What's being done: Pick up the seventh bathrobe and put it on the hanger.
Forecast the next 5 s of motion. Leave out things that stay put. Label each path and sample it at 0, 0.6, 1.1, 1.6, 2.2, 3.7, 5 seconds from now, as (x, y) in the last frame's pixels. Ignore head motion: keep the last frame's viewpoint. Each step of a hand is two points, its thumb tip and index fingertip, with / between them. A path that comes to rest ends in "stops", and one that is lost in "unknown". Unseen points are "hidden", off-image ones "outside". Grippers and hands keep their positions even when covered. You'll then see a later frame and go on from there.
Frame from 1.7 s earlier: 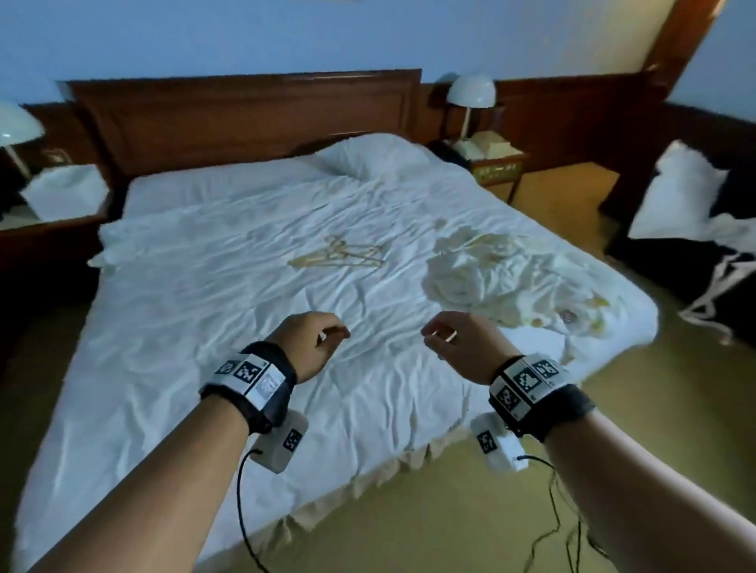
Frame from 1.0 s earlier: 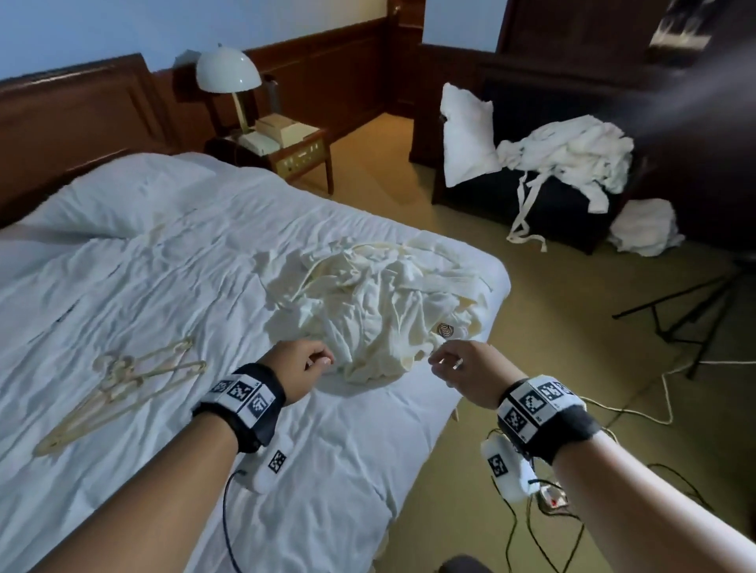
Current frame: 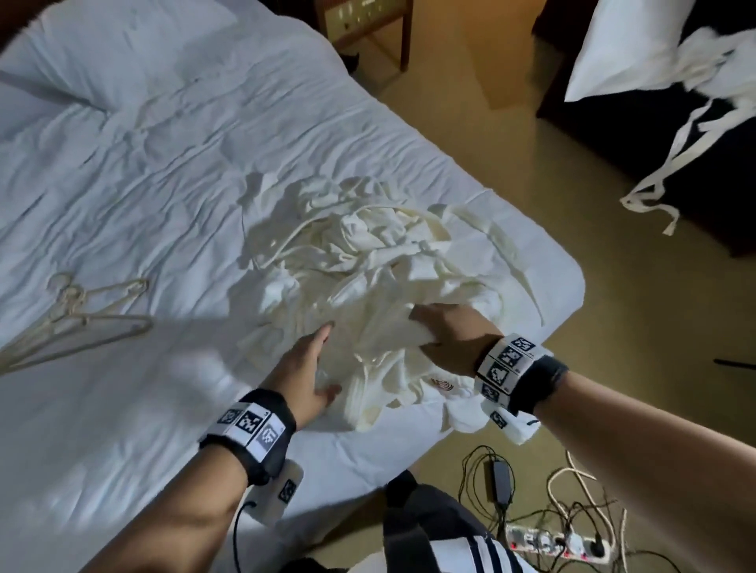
white bathrobe with red logo: (384, 337) (289, 369) outside (71, 514) (11, 506) (50, 551) outside
beige plastic hanger: (71, 328) (71, 328) (71, 328) (71, 328) (85, 331) outside outside
left hand: (344, 386)/(334, 326) (157, 414)/(168, 397) outside outside outside outside outside
right hand: (422, 344)/(407, 322) (326, 343)/(302, 319) outside outside (100, 365)/(123, 345) outside outside

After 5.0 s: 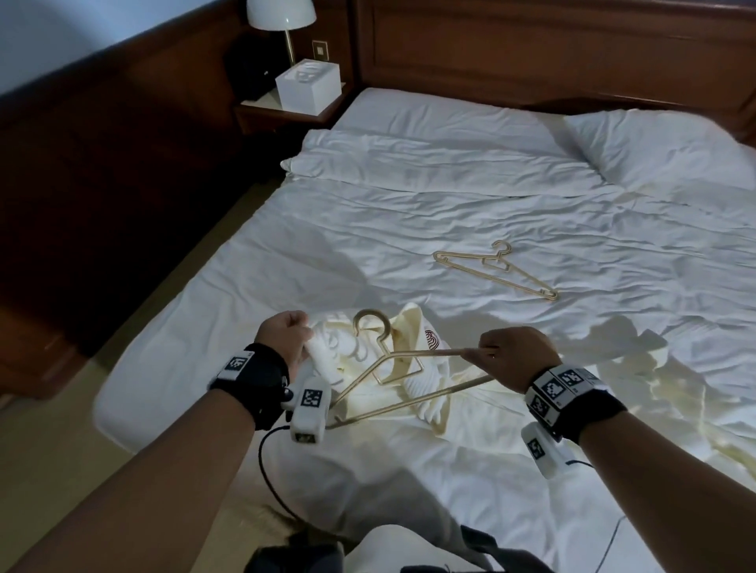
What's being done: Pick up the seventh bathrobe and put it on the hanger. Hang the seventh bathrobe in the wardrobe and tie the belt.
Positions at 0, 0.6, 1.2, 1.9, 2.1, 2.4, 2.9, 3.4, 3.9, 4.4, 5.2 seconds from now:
white bathrobe with red logo: (408, 378) (400, 383) (404, 382) (413, 396) (422, 407) (449, 411) (453, 499) outside hidden hidden hidden
beige plastic hanger: (396, 378) (370, 387) (356, 420) (346, 418) (348, 434) (369, 460) (338, 529) outside hidden hidden hidden
left hand: (308, 337)/(310, 324) (298, 349)/(300, 329) (303, 349)/(297, 332) (330, 416)/(319, 384) (332, 440)/(330, 413) (348, 475)/(341, 442) (308, 549)/(290, 505) outside unknown
right hand: (464, 348)/(492, 363) (442, 365)/(472, 385) (423, 389)/(460, 400) (404, 368)/(432, 373) (401, 382)/(428, 387) (405, 417)/(411, 404) (356, 481)/(354, 457) outside unknown

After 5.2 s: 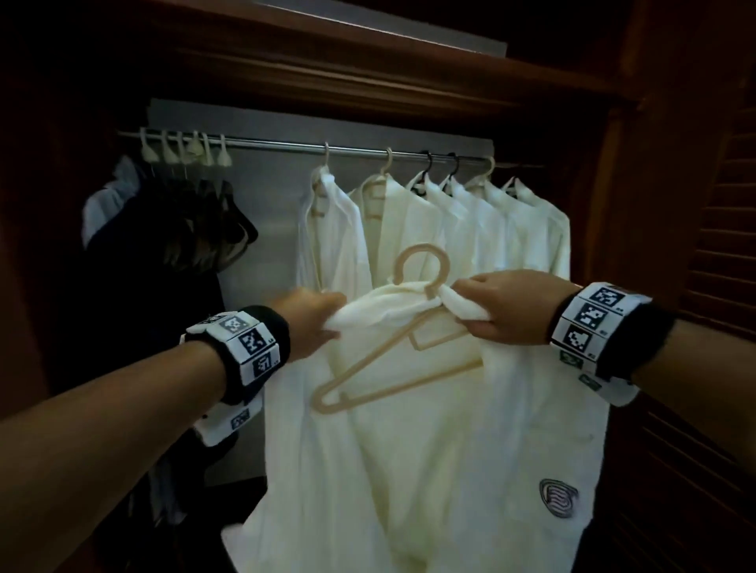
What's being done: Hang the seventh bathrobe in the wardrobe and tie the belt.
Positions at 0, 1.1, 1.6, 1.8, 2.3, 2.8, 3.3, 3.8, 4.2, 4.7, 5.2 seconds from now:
white bathrobe with red logo: (431, 437) (323, 266) (313, 252) (310, 248) (303, 238) (313, 235) (355, 247) (355, 244) (342, 244) (343, 245) (350, 253)
beige plastic hanger: (425, 337) (336, 190) (311, 179) (303, 176) (284, 167) (296, 165) (329, 180) (343, 178) (345, 180) (357, 190) (355, 193)
white bathrobe on a beige hanger: (331, 254) (331, 254) (331, 254) (331, 254) (331, 254) (380, 210) (433, 226) (424, 298) stops
left hand: (340, 331)/(338, 309) (276, 171)/(276, 160) (275, 140)/(273, 136) unknown
right hand: (461, 323)/(455, 300) (345, 181)/(349, 174) unknown

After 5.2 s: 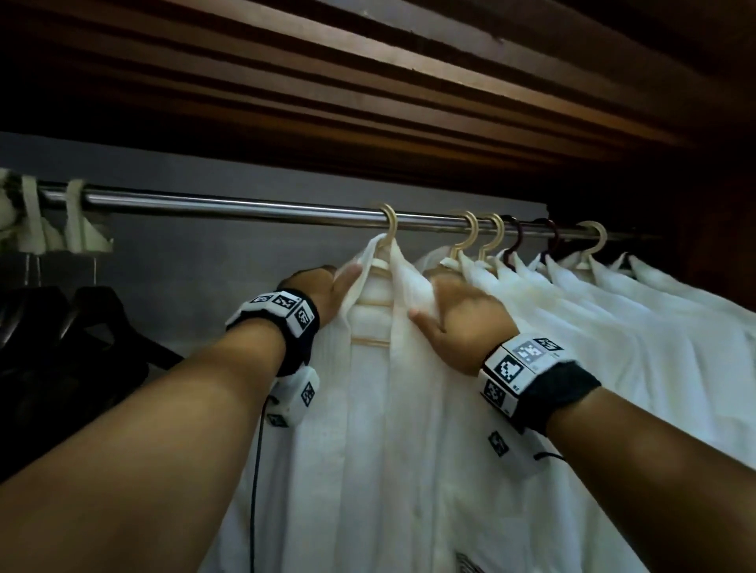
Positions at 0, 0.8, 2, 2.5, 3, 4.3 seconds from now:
white bathrobe with red logo: (378, 419) (391, 544) outside (410, 552) (371, 507) (373, 567)
beige plastic hanger: (378, 289) hidden hidden hidden (334, 327) hidden
left hand: (360, 263)/(337, 290) outside outside outside outside outside
right hand: (412, 311)/(432, 284) outside outside outside outside outside

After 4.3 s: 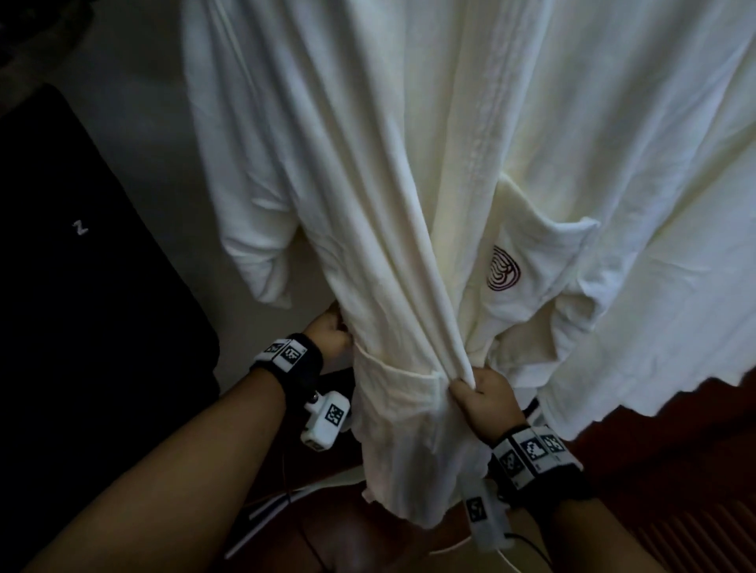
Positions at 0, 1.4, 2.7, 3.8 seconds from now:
white bathrobe with red logo: (408, 248) (399, 248) (436, 268) (492, 355)
left hand: (355, 341)/(352, 304) (260, 333)/(263, 326) (255, 397)/(221, 378) outside
right hand: (455, 381)/(455, 397) (456, 371)/(464, 380) (556, 432)/(546, 441) outside/(479, 533)

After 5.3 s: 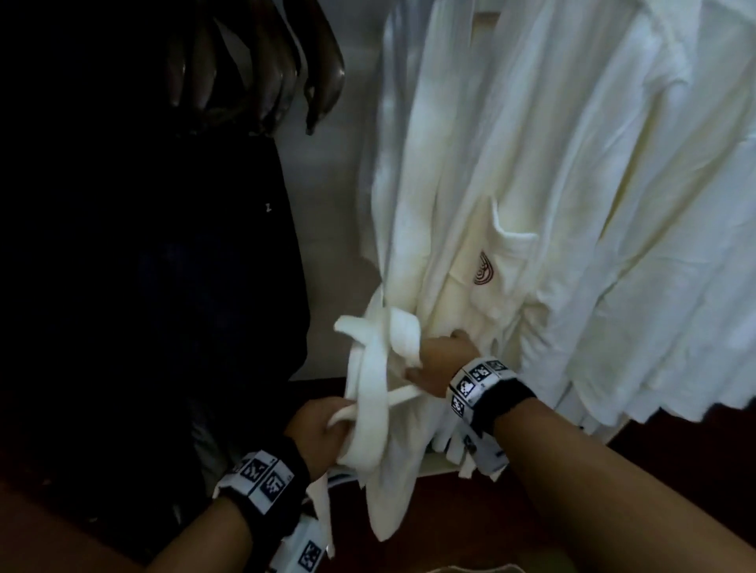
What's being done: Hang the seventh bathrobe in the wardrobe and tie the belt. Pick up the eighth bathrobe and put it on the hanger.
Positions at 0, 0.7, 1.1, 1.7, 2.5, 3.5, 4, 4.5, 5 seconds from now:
white bathrobe with red logo: (467, 236) (461, 242) (468, 227) (462, 214) (526, 66) (544, 30) (521, 48) (502, 81) hidden
beige plastic hanger: (484, 21) (484, 21) (484, 21) (484, 21) outside outside outside hidden hidden
white bathrobe on a beige hanger: (661, 248) (661, 248) (661, 248) (661, 248) (672, 98) (671, 47) (696, 49) (681, 127) hidden
left hand: (342, 419)/(365, 417) (395, 385)/(397, 395) (388, 285)/(395, 297) (355, 280)/(345, 280) outside outside outside outside unknown
right hand: (405, 367)/(419, 357) (438, 417)/(436, 408) (465, 323)/(466, 351) (607, 379)/(603, 374) outside outside outside outside unknown

